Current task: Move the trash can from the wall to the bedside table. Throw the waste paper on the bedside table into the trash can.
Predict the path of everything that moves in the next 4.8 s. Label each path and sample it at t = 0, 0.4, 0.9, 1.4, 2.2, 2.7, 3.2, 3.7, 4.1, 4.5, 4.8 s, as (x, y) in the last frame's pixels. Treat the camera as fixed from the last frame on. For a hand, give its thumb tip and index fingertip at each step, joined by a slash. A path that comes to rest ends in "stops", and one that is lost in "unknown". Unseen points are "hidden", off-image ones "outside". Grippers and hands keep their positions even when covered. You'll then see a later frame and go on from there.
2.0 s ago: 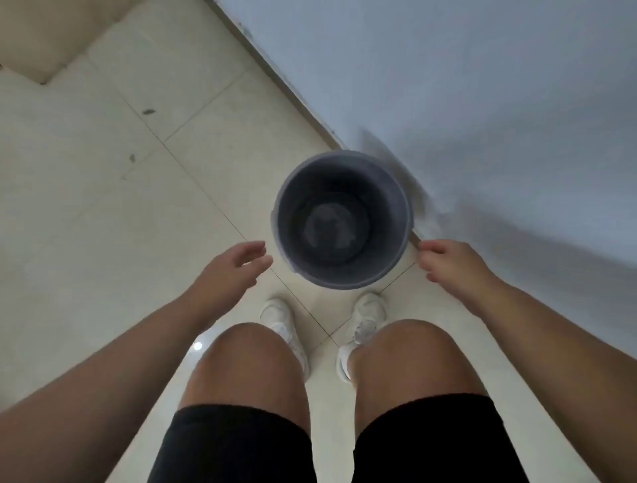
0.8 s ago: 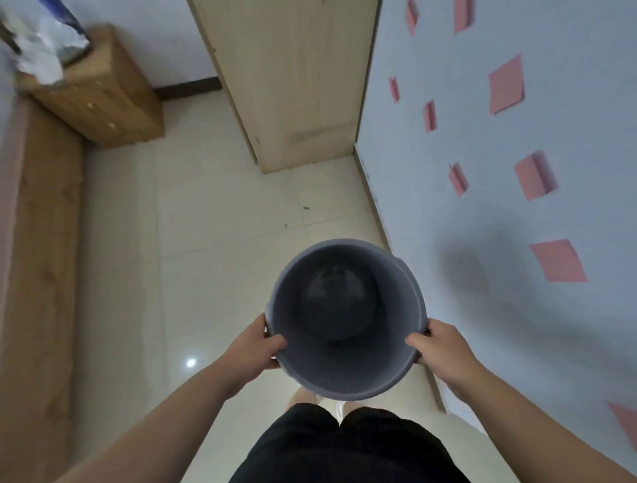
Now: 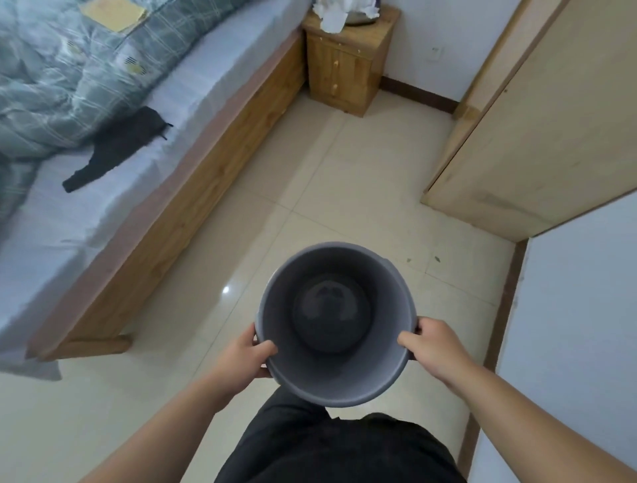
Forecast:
gray plastic trash can: (335, 323) (321, 234) (339, 116) (326, 30) (337, 18) (328, 92) (326, 96) (327, 79) stops
left hand: (273, 349)/(281, 328) (263, 248)/(272, 237) (288, 124)/(295, 117) (284, 30)/(289, 29) (308, 11)/(309, 13) (304, 94)/(306, 92) (307, 93)/(304, 94) (318, 19)/(321, 20) (338, 2)/(331, 7) (334, 26)/(323, 22) (332, 18)/(328, 21)
right hand: (403, 340)/(400, 343) (382, 249)/(386, 256) (391, 127)/(394, 133) (367, 34)/(365, 45) (365, 24)/(366, 29) (346, 96)/(348, 96) (343, 97)/(353, 104) (361, 6)/(359, 6) outside (354, 0)/outside outside

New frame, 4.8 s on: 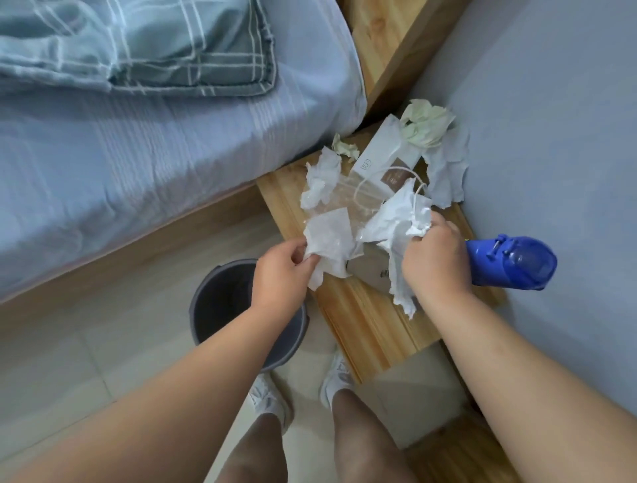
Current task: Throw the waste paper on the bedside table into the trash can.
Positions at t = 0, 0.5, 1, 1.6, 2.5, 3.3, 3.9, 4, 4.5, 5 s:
flat white tissue sheet: (329, 242) (352, 300) (216, 334) (254, 313) (268, 298) (268, 298) (268, 298) (268, 298) (268, 298) hidden
long crumpled white tissue: (406, 249) (494, 244) (278, 322) (272, 313) hidden hidden hidden hidden hidden hidden
small twisted white tissue: (321, 178) (321, 178) (321, 178) (321, 178) (321, 178) (340, 163) (207, 232) (179, 287) (216, 339) hidden
crumpled white tissue: (383, 219) (383, 219) (383, 219) (383, 219) (383, 219) (374, 226) (345, 220) (306, 258) (259, 315) hidden
left hand: (313, 251)/(310, 238) (324, 308)/(332, 311) (194, 379)/(205, 374) (228, 339)/(221, 330) (318, 227)/(317, 218) (326, 169)/(330, 163) (208, 233)/(218, 229) (179, 285)/(187, 285) (213, 343)/(222, 339) (224, 328)/(225, 322)
right hand: (423, 238)/(425, 210) (560, 234)/(539, 231) (293, 307)/(281, 322) (268, 318)/(280, 305) (404, 227)/(404, 211) (399, 228)/(388, 222) (347, 233)/(342, 233) (307, 273)/(301, 272) (264, 319)/(261, 326) (260, 317)/(259, 309)

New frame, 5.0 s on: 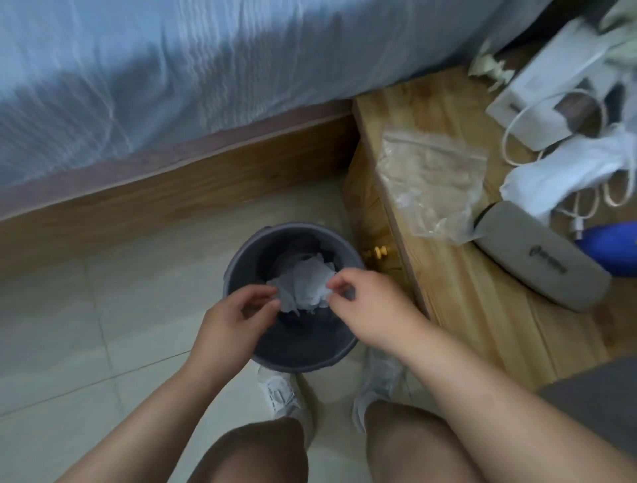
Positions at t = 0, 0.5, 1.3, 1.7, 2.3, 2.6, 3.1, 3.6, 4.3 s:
clear plastic bag: (431, 184) (431, 184) (461, 165) (358, 137) (248, 295) (263, 296) hidden hidden hidden
white tissue wad: (562, 172) (562, 172) (567, 173) (552, 135) (330, 297) (313, 287) hidden hidden hidden
wrinkled white tissue sheet: outside outside outside outside outside outside outside outside (634, 105)
left hand: (275, 300)/(278, 291) (488, 171)/(486, 165) (452, 164)/(458, 159) (350, 137)/(371, 115) (242, 297)/(253, 290) (263, 294)/(262, 286) (244, 307)/(251, 292) (555, 133)/(586, 122) outside
right hand: (327, 293)/(324, 283) outside (578, 177)/(555, 175) (585, 124)/(570, 120) (347, 296)/(334, 300) (325, 295)/(316, 276) (347, 304)/(330, 299) outside outside

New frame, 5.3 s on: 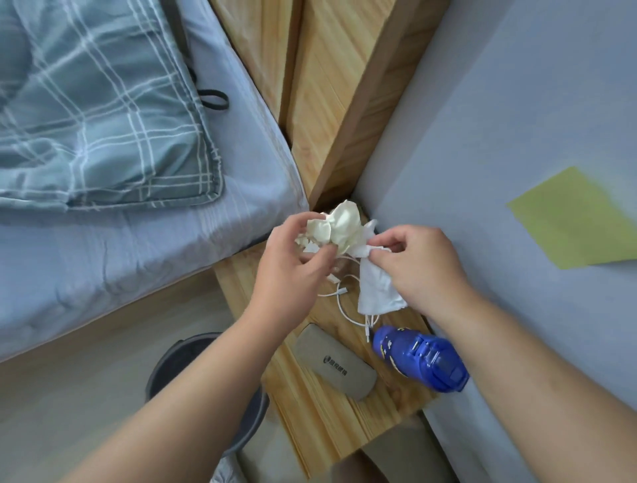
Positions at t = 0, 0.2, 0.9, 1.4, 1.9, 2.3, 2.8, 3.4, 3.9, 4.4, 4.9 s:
crumpled pale yellow tissue: (333, 228) (274, 252) (211, 361) (245, 373) (237, 385) stops
wrinkled white tissue sheet: (377, 279) (328, 308) (213, 396) (228, 368) hidden hidden hidden hidden hidden hidden hidden
small yellowish paper scrap: (295, 236) (295, 236) (295, 236) (295, 236) (295, 236) (295, 236) (285, 228) (266, 272) (205, 396) hidden hidden
left hand: (332, 245)/(328, 220) (232, 295)/(220, 264) (137, 418)/(128, 402) (184, 410)/(182, 385) (140, 423)/(141, 435) (171, 367)/(177, 376) (197, 353)/(207, 359) (183, 361)/(194, 368) (103, 455)/(115, 460) (135, 426)/(143, 431) (163, 414)/(162, 390)
right hand: (370, 250)/(368, 243) (314, 277)/(309, 276) (199, 383)/(191, 385) (222, 384)/(228, 369) (214, 377)/(205, 384) (283, 251)/(282, 245) (298, 239)/(291, 235) (266, 280)/(259, 268) (197, 404)/(197, 388) (229, 398)/(234, 383) (255, 402)/(256, 390)

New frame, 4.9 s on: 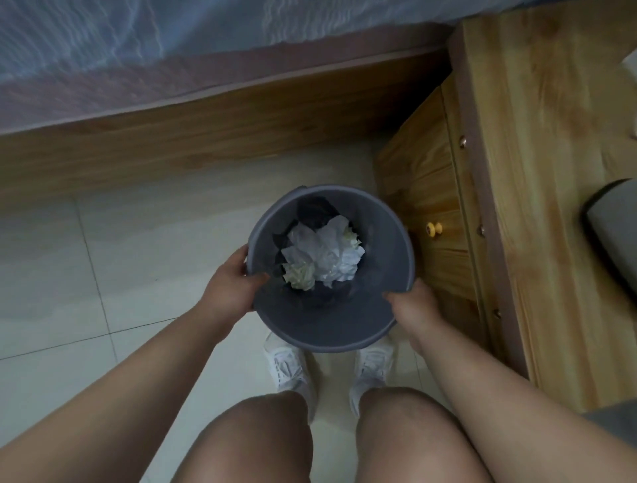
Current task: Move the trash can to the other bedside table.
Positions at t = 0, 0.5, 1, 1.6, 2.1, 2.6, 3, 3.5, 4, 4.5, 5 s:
gray plastic trash can: (330, 268) (301, 345) hidden hidden hidden hidden hidden hidden hidden hidden hidden
left hand: (271, 277)/(268, 249) (138, 446)/(165, 376) unknown
right hand: (384, 297)/(388, 284) (459, 370)/(432, 351) unknown

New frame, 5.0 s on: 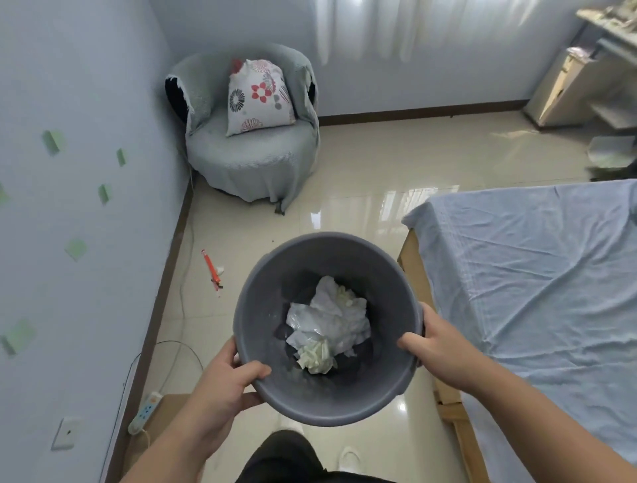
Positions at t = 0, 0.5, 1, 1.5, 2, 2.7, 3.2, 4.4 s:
gray plastic trash can: (328, 328) (335, 170) (371, 113) (431, 71) (508, 45) (619, 38) outside outside
left hand: (269, 373)/(265, 337) (289, 190)/(296, 172) (334, 116)/(344, 107) (398, 71)/(408, 66) (483, 36)/(493, 37) (586, 31)/(602, 31) outside outside
right hand: (397, 338)/(392, 314) (379, 183)/(380, 173) (403, 126)/(403, 125) (456, 82)/(458, 83) (520, 61)/(526, 57) (631, 52)/outside outside outside

